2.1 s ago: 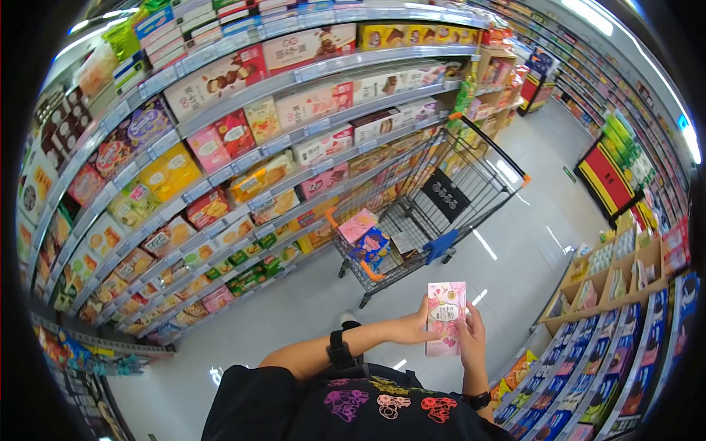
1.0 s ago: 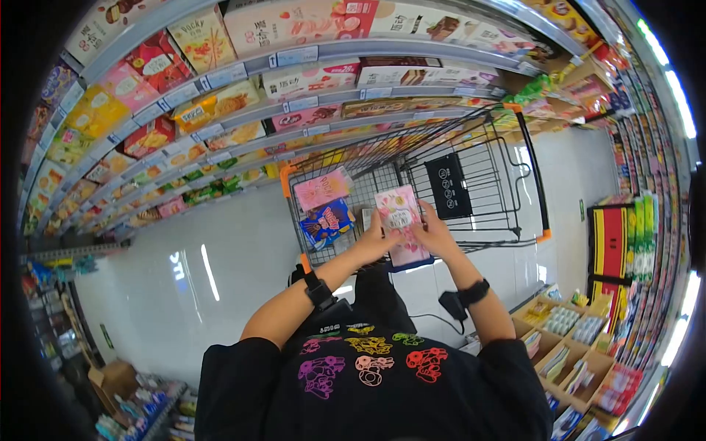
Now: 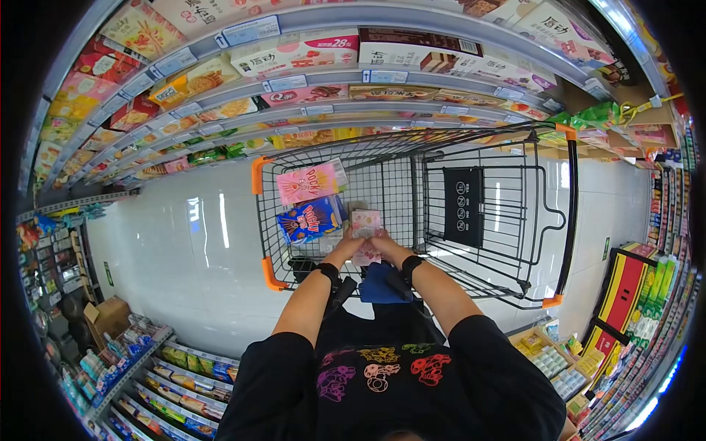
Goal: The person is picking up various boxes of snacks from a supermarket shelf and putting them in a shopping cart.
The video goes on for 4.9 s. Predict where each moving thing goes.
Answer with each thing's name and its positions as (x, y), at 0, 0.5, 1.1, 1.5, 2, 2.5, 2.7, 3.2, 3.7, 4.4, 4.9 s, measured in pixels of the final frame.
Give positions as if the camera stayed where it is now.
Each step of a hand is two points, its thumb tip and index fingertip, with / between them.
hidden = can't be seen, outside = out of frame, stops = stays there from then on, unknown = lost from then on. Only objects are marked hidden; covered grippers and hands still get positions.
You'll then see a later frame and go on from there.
left hand: (363, 238)/(356, 226) (360, 246)/(355, 242) (237, 260)/(245, 255) (130, 268)/(129, 263) unknown
right hand: (366, 241)/(364, 238) (371, 242)/(371, 244) (261, 252)/(259, 245) (134, 296)/(134, 283) unknown

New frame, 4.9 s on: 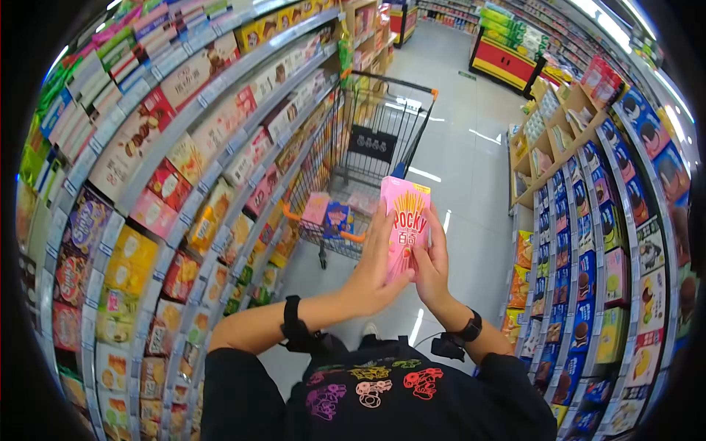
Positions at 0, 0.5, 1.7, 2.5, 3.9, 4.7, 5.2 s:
bright pink Pocky box: (405, 226) (387, 216) (366, 230) (361, 225) hidden hidden hidden
pale green Pocky box: (49, 224) (49, 224) (49, 224) (49, 224) (49, 224) (49, 224) (45, 238)
left hand: (411, 271)/(393, 211) (381, 212)/(371, 190) (361, 200)/(372, 204) (371, 207)/(371, 213) (75, 264)/(72, 258) (37, 238)/(43, 231) (36, 241)/(37, 234)
right hand: (417, 244)/(426, 208) (394, 217)/(399, 196) (362, 216)/(359, 221) (350, 213)/(351, 218) (82, 212)/(67, 206) (38, 208)/(37, 211) (41, 226)/(47, 218)

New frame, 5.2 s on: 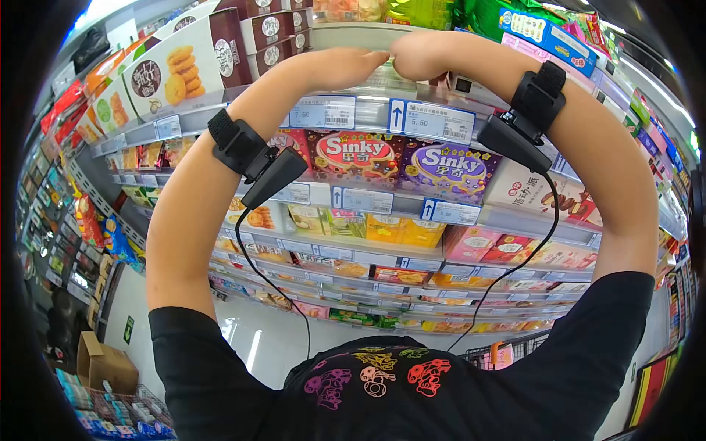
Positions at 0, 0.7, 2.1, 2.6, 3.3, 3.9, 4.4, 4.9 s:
pale green Pocky box: (386, 77) (371, 25) outside (508, 439) (493, 382) (495, 383) (503, 381) (503, 381)
left hand: (382, 61)/(383, 55) (346, 5)/(337, 0) outside outside/(528, 431) (513, 380)/(514, 374) (509, 387)/(507, 378) (517, 372)/(526, 367) (530, 292)/(543, 281)
right hand: (408, 68)/(420, 74) outside outside outside (509, 385)/(512, 386) (503, 399)/(505, 395) (513, 396)/(514, 389) (555, 313)/(552, 300)

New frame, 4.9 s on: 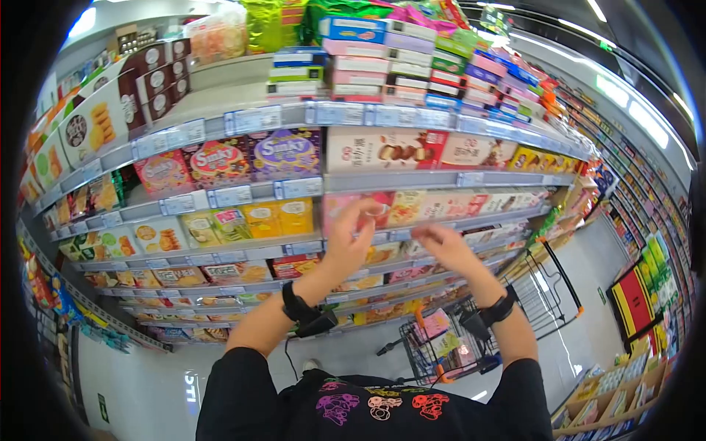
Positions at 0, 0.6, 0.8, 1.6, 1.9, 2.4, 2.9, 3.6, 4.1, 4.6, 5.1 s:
blue Pocky box: (300, 55) (300, 55) (300, 57) (251, 57) (305, 101) (478, 276) (458, 338) (433, 323) (426, 325) (436, 322) (434, 322)
left hand: (369, 222)/(376, 209) (280, 65)/(275, 44) (285, 65)/(292, 51) (226, 86)/(214, 60) (251, 133)/(242, 90) (463, 282)/(472, 254) (465, 338)/(469, 324) (444, 319)/(432, 316) (435, 320)/(424, 320) (453, 316)/(449, 309) (441, 224)/(441, 218)
right hand: (422, 241)/(415, 232) (298, 78)/(319, 57) (290, 66)/(318, 51) (280, 84)/(274, 67) (340, 127)/(340, 111) (496, 283)/(509, 271) (469, 345)/(481, 337) (444, 321)/(448, 321) (439, 318)/(439, 324) (461, 317)/(463, 313) (491, 248)/(493, 225)

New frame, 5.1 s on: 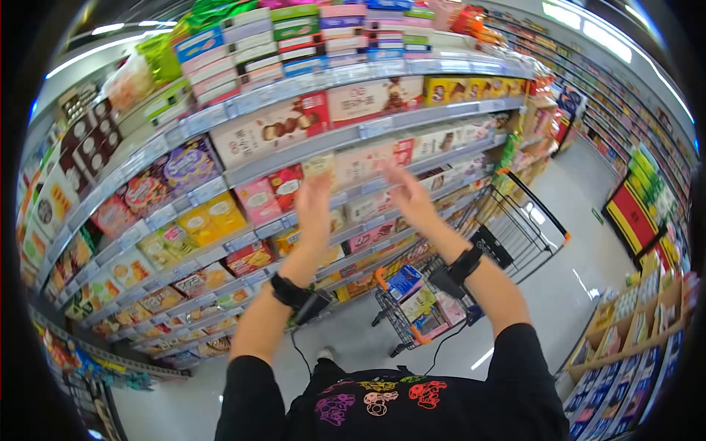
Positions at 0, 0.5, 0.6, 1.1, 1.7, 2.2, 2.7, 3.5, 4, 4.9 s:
white Pocky box: hidden (237, 21) (237, 21) (237, 20) (237, 20) (234, 21) outside (485, 247) (440, 298) (421, 294)
left hand: (323, 184)/(326, 177) (148, 75)/(150, 69) (157, 62)/(158, 57) (227, 15)/(235, 17) (214, 14)/(220, 10) (218, 10)/(220, 12) (267, 10)/(262, 1) (467, 253)/(469, 227) (430, 302)/(434, 290) (420, 286)/(414, 278)
right hand: (396, 193)/(390, 168) (254, 45)/(253, 21) (246, 22)/(254, 5) (254, 10)/(269, 9) outside/(272, 1) (255, 7)/outside (290, 1)/outside (483, 245)/(484, 239) (438, 303)/(445, 299) (418, 301)/(425, 306)

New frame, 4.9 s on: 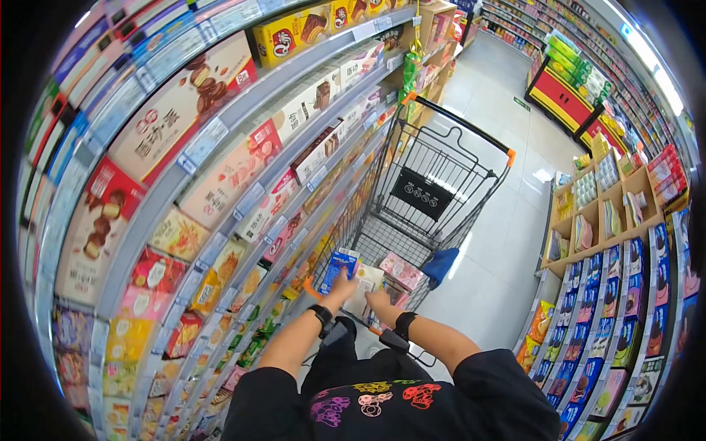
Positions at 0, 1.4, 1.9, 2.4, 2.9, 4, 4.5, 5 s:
bright green Pocky box: hidden hidden hidden hidden hidden (259, 405) (429, 351) (418, 311)
right hand: (364, 294)/(375, 292) (261, 422)/(257, 418) unknown

